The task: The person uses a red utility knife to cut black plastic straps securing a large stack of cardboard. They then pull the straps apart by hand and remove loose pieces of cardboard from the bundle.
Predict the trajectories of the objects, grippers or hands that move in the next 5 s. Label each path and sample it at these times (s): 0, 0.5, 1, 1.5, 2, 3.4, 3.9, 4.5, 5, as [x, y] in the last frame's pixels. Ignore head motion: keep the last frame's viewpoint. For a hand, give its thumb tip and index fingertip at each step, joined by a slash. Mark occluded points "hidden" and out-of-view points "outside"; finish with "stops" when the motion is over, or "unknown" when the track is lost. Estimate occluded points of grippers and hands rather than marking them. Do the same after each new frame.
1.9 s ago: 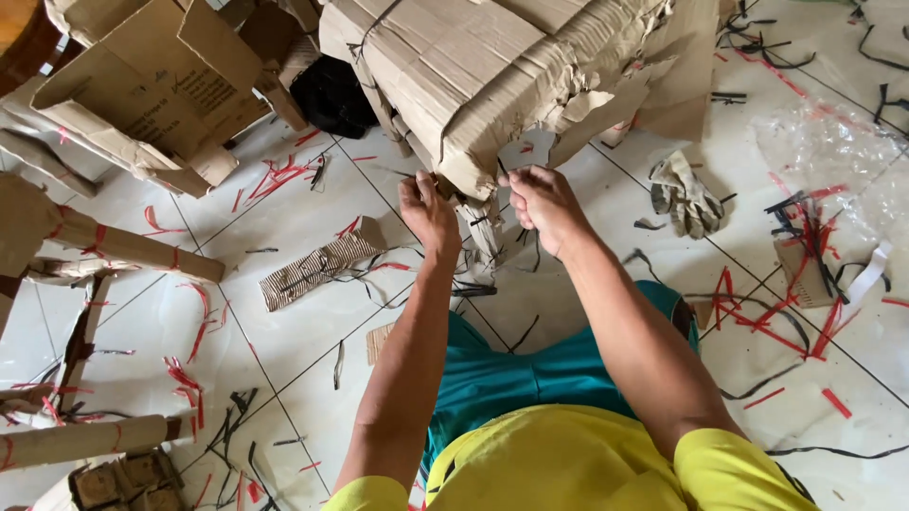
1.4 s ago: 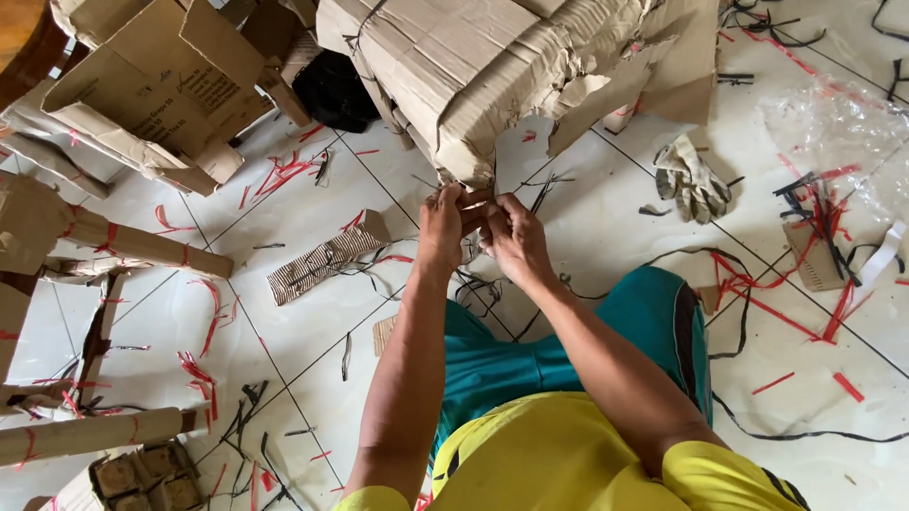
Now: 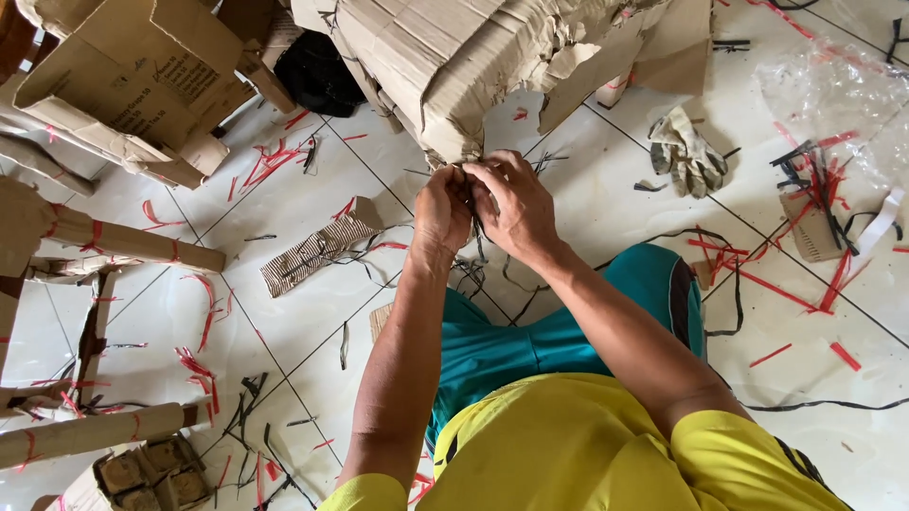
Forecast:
black plastic strap: [469, 192] [471, 188] [470, 261] [458, 201] [475, 208] [487, 189] [466, 195] [480, 227] [488, 223]
left hand: [444, 166]/[457, 179] [451, 175]/[456, 188] [449, 176]/[456, 196] [464, 185]/[475, 201] [464, 202]/[471, 192] [435, 124]/[451, 129] [400, 179]/[434, 204] [454, 183]/[475, 201] [448, 183]/[469, 191]
right hand: [477, 189]/[463, 161] [474, 189]/[477, 184] [481, 336]/[487, 334] [443, 206]/[442, 185] [484, 216]/[477, 220] [511, 137]/[508, 138] [514, 166]/[512, 173] [486, 233]/[485, 255] [506, 233]/[502, 225]

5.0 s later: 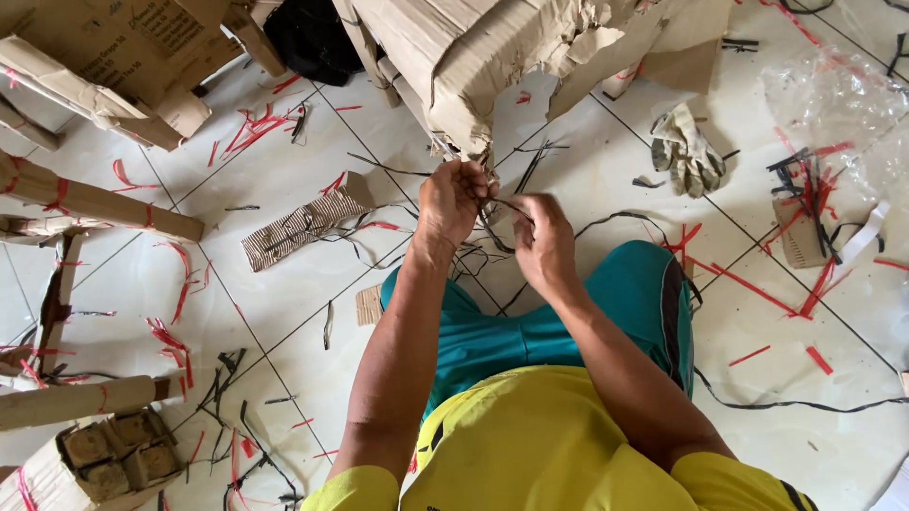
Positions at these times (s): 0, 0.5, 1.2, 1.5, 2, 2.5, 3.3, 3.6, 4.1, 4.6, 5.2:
cardboard-wrapped chair: [466, 21] [466, 21] [466, 21] [466, 21] [466, 21] [466, 21] [466, 21] [466, 21] [466, 21] outside [465, 6]
black plastic strap: [494, 202] [494, 203] [491, 221] [487, 258] [461, 205] [481, 210] [472, 184] [474, 179] [499, 172] [473, 164] [453, 158]
left hand: [454, 158]/[476, 167] [452, 157]/[475, 165] [454, 158]/[470, 168] [454, 157]/[469, 172] [453, 172]/[469, 190] [467, 182]/[479, 183] [455, 175]/[469, 169] [478, 183]/[478, 175] [498, 174]/[492, 206] [416, 145]/[418, 174] [404, 121]/[402, 145]
right hand: [513, 213]/[509, 204] [477, 227]/[494, 215] [496, 228]/[486, 229] [530, 295]/[520, 328] [461, 225]/[457, 167] [508, 205]/[489, 211] [482, 174]/[477, 168] [476, 163]/[477, 171] [542, 123]/[537, 139] [526, 125]/[523, 135] [514, 151]/[508, 158]

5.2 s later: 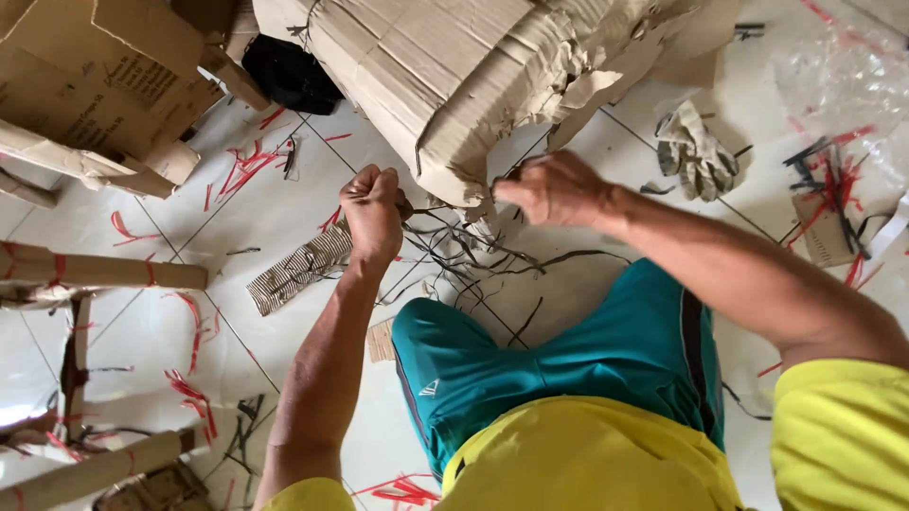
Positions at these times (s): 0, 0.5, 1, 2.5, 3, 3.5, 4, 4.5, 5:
black plastic strap: [447, 209] [489, 228] [485, 246] [485, 244] [483, 241] [498, 240] [480, 253] [470, 251] [474, 226]
left hand: [392, 178]/[392, 206] [474, 228]/[464, 221] [491, 244]/[497, 224] [473, 238]/[478, 257] [474, 235]/[486, 254] [490, 243]/[496, 244] [475, 255]/[490, 268] [447, 236]/[464, 239] [392, 181]/[400, 199]
right hand: [512, 191]/[506, 199] [517, 229]/[512, 234] [498, 255]/[492, 260] [478, 225]/[479, 230] [484, 227]/[486, 231] [508, 236]/[506, 241] [488, 267]/[485, 267] [534, 299]/[520, 305] [573, 143]/[581, 157]

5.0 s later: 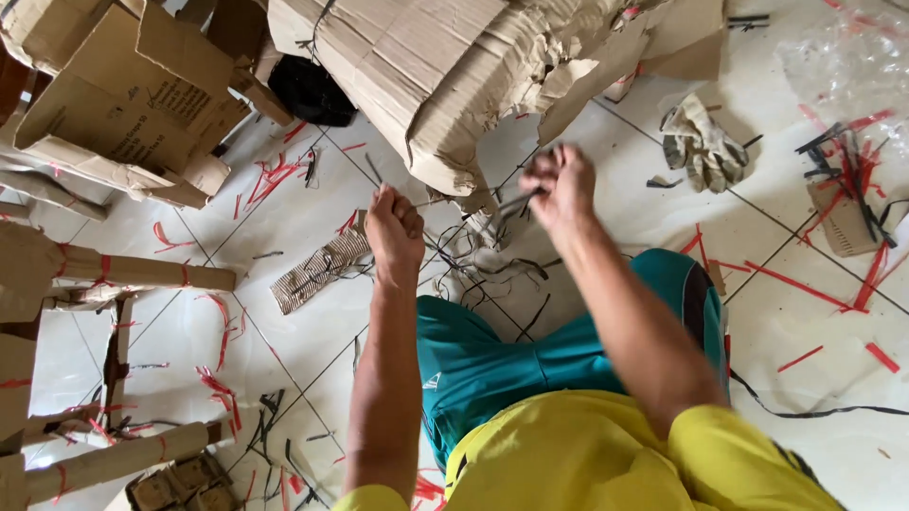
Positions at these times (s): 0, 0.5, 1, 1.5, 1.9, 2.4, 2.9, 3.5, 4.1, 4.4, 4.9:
cardboard-wrapped chair: [438, 57] [438, 57] [438, 57] [438, 57] [438, 57] [438, 57] [438, 57] [438, 57] [438, 57] outside outside
black plastic strap: [462, 227] [477, 257] [476, 261] [445, 265] [425, 232] [423, 228] [428, 234] [434, 256] [486, 279] stops
red utility knife: hidden hidden hidden [766, 372] [819, 362] [651, 299] [464, 248] [457, 260] [801, 304] [801, 342] [794, 363]
left hand: [384, 186]/[391, 202] [431, 236]/[452, 233] [452, 244]/[464, 245] [438, 293]/[458, 294] [432, 226]/[412, 227] [406, 224]/[436, 229] [421, 233]/[423, 239] [434, 252]/[435, 258] [453, 231]/[389, 213] [478, 135]/[430, 64] [465, 151]/[445, 71]
right hand: [555, 146]/[561, 159] [540, 254]/[530, 268] [713, 320]/[715, 314] [759, 387]/[775, 396] [829, 399]/[834, 374] [640, 315]/[667, 307] [494, 253]/[484, 234] [486, 264]/[471, 251] [778, 339]/[798, 326] [780, 369]/[807, 362] [666, 145]/[691, 112]

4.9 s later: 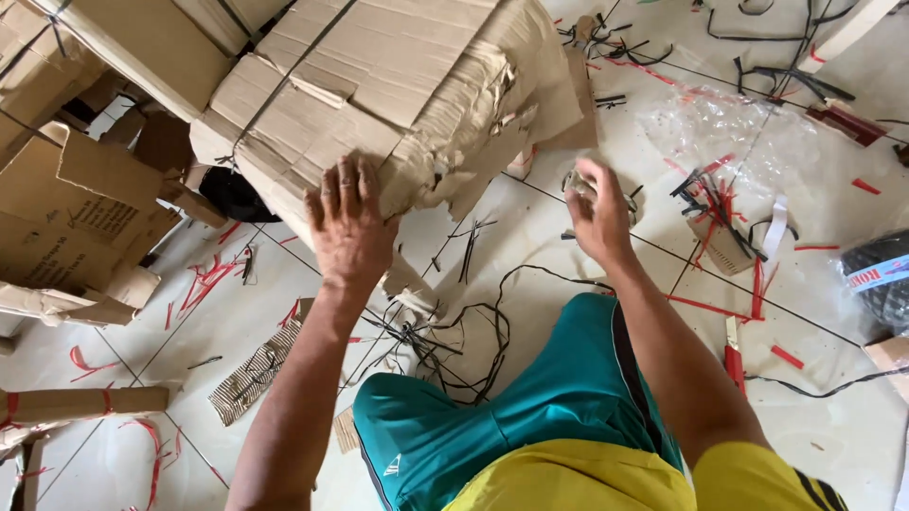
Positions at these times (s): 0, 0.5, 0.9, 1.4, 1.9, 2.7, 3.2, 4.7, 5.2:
cardboard-wrapped chair: [362, 92] [285, 190] [285, 197] [280, 199] [286, 204] [262, 176] [260, 189] [241, 169] [262, 185]
small curled cardboard piece: [585, 31] [585, 31] hidden hidden hidden hidden hidden [484, 79] [558, 224]
left hand: [395, 225]/[363, 159] [228, 322]/[177, 272] [450, 307]/[404, 286] [468, 255]/[430, 248] [459, 279]/[427, 264] [470, 239]/[443, 226] [468, 302]/[433, 302] [405, 152]/[402, 138] [417, 130]/[424, 99]
right hand: [571, 192]/[585, 163] [461, 272]/[475, 210] [434, 296]/[451, 237] [441, 301]/[446, 272] [451, 322]/[457, 275] [449, 287]/[455, 242] [439, 293]/[453, 244] [489, 111]/[487, 101] [569, 253]/[567, 263]

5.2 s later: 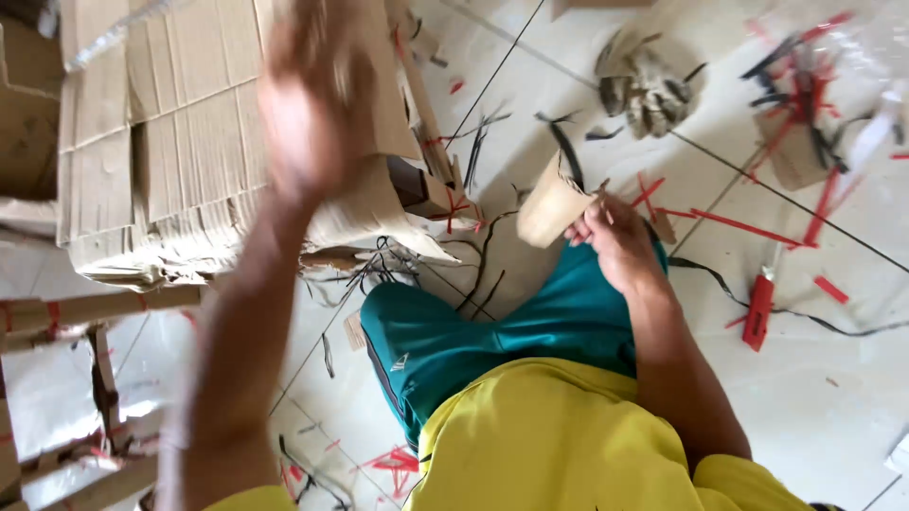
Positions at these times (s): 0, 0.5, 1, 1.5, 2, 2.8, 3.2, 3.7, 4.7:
small curled cardboard piece: [554, 203] [502, 288] [484, 309] [464, 191] [426, 204] [420, 229] [413, 224] [411, 206] hidden
left hand: [356, 70]/[352, 23] [471, 320]/[477, 319] [474, 294]/[470, 326] [426, 262]/[366, 268] [412, 293]/[368, 266] [390, 292]/[318, 281] [376, 281]/[331, 253] [419, 236]/[377, 212] [455, 211]/[421, 196]
right hand: [587, 203]/[583, 215] [554, 285]/[547, 295] [495, 320]/[483, 267] [473, 223]/[487, 189] [439, 230]/[430, 182] [412, 251]/[415, 191] [409, 244]/[402, 195] [416, 229]/[411, 192] [373, 258]/[388, 195]

